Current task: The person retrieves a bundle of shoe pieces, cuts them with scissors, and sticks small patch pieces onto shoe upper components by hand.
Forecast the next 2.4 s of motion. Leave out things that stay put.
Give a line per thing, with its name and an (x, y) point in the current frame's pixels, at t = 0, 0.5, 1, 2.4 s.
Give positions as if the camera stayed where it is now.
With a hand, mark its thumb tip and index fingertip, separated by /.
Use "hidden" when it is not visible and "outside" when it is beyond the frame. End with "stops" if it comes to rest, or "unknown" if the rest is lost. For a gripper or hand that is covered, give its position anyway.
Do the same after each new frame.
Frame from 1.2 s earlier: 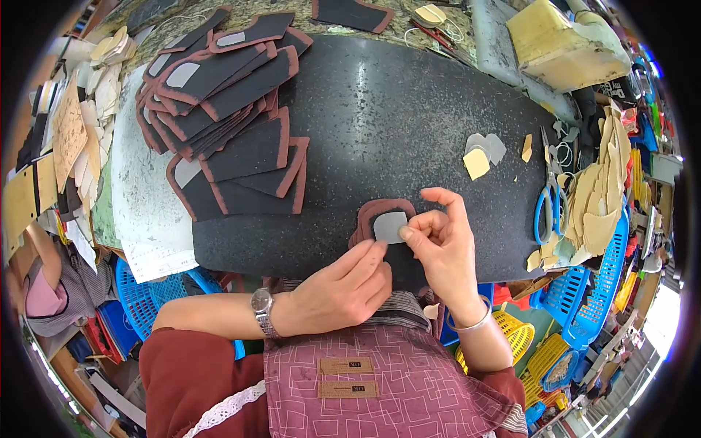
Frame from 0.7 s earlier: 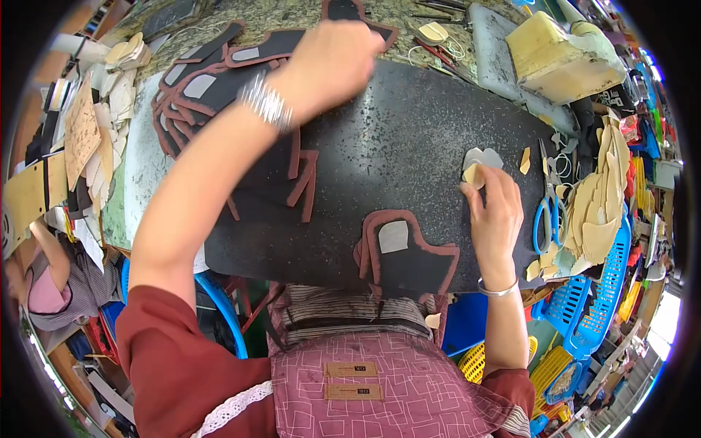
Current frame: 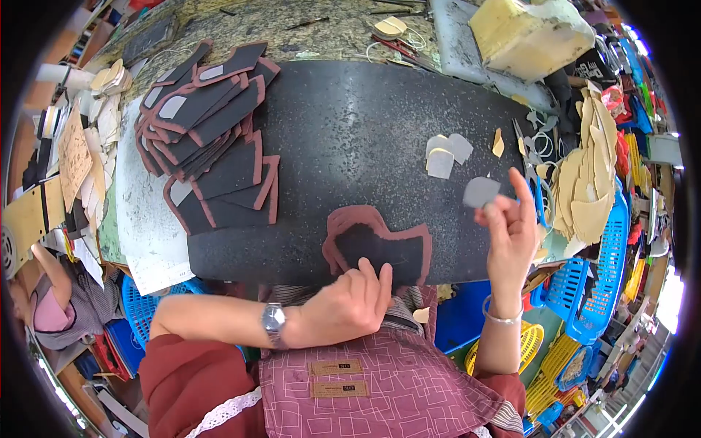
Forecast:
grey adhesive patch with yellow backing: (481, 193) (400, 335) (387, 320) (354, 244)
left hand: (380, 293)/(388, 268) (387, 345)/(384, 326) (380, 317)/(412, 276) (350, 300)/(358, 277)
right hand: (488, 207)/(501, 181) (411, 323)/(422, 311) (403, 313)/(416, 269) (389, 274)/(401, 241)

